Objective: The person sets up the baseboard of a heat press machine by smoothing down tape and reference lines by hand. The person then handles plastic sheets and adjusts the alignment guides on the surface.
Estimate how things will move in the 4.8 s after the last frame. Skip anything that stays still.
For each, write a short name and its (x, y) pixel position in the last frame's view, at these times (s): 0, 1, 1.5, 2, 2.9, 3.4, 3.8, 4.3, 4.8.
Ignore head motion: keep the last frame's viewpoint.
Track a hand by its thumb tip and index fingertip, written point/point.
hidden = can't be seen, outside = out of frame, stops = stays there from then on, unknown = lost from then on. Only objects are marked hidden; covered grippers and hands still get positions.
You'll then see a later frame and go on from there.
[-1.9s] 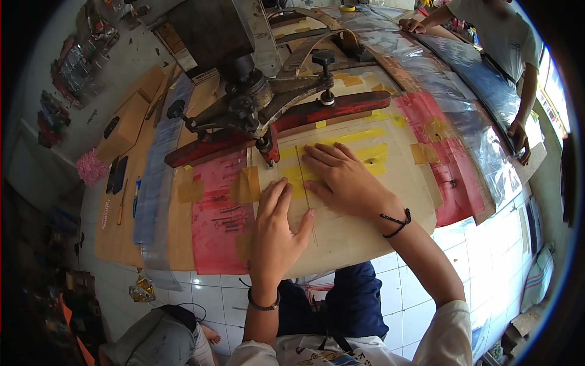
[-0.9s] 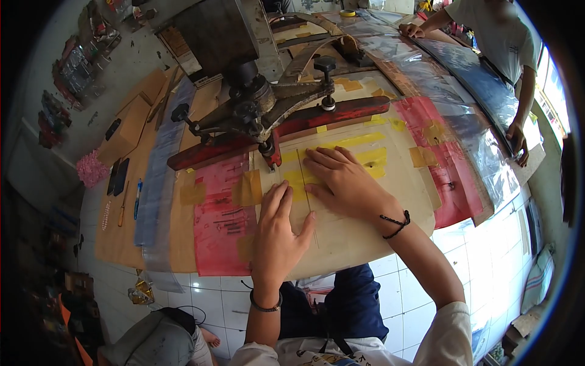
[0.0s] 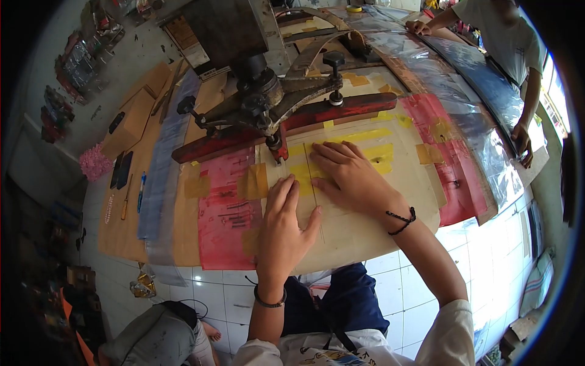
left hand: (316, 209)/(294, 183) (295, 227)/(286, 210) (313, 267)/(292, 240) stops
right hand: (317, 182)/(316, 155) (320, 180)/(318, 157) (360, 292)/(353, 294) (329, 298)/(328, 295) stops

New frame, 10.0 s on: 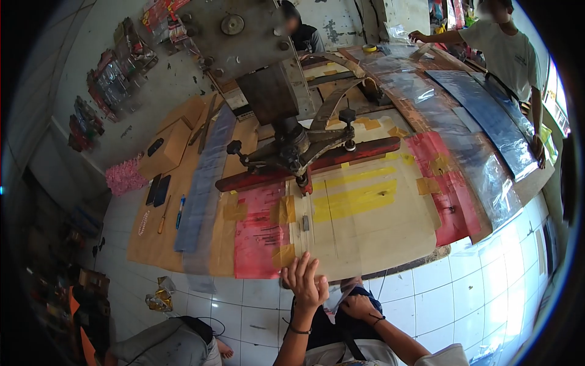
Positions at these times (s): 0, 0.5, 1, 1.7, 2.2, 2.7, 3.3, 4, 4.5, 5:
right hand: (340, 305)/(345, 304) (341, 304)/(345, 304) (340, 305)/(347, 304) (341, 306)/(348, 304) (344, 304)/(347, 304) (345, 304)/(349, 303) (339, 295)/(342, 294) (349, 304)/(354, 308) (328, 229)/(331, 208) (329, 231)/(328, 210)

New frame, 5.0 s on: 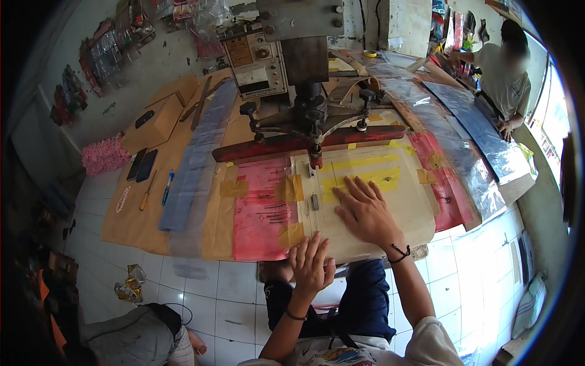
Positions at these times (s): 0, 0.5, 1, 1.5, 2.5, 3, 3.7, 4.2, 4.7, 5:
right hand: (342, 209)/(340, 189) (341, 209)/(340, 189) (341, 209)/(340, 189) (342, 209)/(340, 190) (389, 164)/(391, 151) (388, 170)/(390, 157) (404, 162)/(394, 150) (441, 243)/(449, 236) (418, 229)/(425, 221) (419, 228)/(424, 222)

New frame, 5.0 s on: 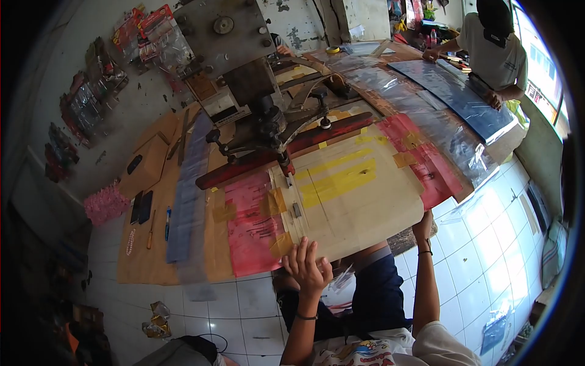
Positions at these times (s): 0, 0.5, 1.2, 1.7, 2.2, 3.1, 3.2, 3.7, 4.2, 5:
clear plastic sleeve: (330, 214) (330, 214) (329, 222) (367, 225) (445, 189) (363, 278) (361, 278) (332, 271) (329, 263) (330, 263)
left hand: (324, 258)/(313, 243) (324, 259)/(314, 243) (324, 264)/(310, 241) (321, 256)/(311, 241) (322, 256)/(313, 242) (349, 302)/(358, 283) (339, 302)/(349, 282) (323, 266)/(276, 231) (323, 265)/(296, 235) (308, 263)/(313, 259)
right hand: (413, 209)/(418, 202) (416, 221)/(421, 213) (351, 275)/(354, 279) (388, 167)/(378, 173) (446, 165)/(444, 155) (362, 304)/(357, 266) (358, 285)/(356, 258) (342, 257)/(332, 257) (343, 248)/(338, 238) (352, 236)/(339, 249)

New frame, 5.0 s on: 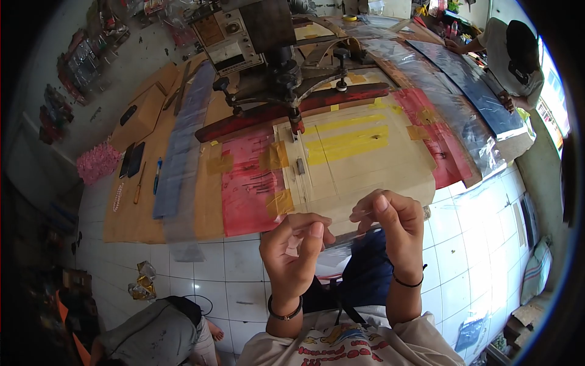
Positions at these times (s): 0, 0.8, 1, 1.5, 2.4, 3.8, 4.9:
clear plastic sleeve: (340, 229) (342, 230) (342, 229) (349, 229) (356, 235) hidden hidden
left hand: (318, 226)/(323, 221) (334, 226)/(333, 222) (328, 221)/(335, 221) (318, 220)/(327, 217) (347, 230)/(348, 223) outside outside
right hand: (374, 199)/(355, 212) (353, 220)/(357, 192) (359, 213)/(361, 189) (378, 205)/(375, 188) (371, 228)/(372, 222) (317, 273)/(315, 272) (436, 238)/(436, 228)

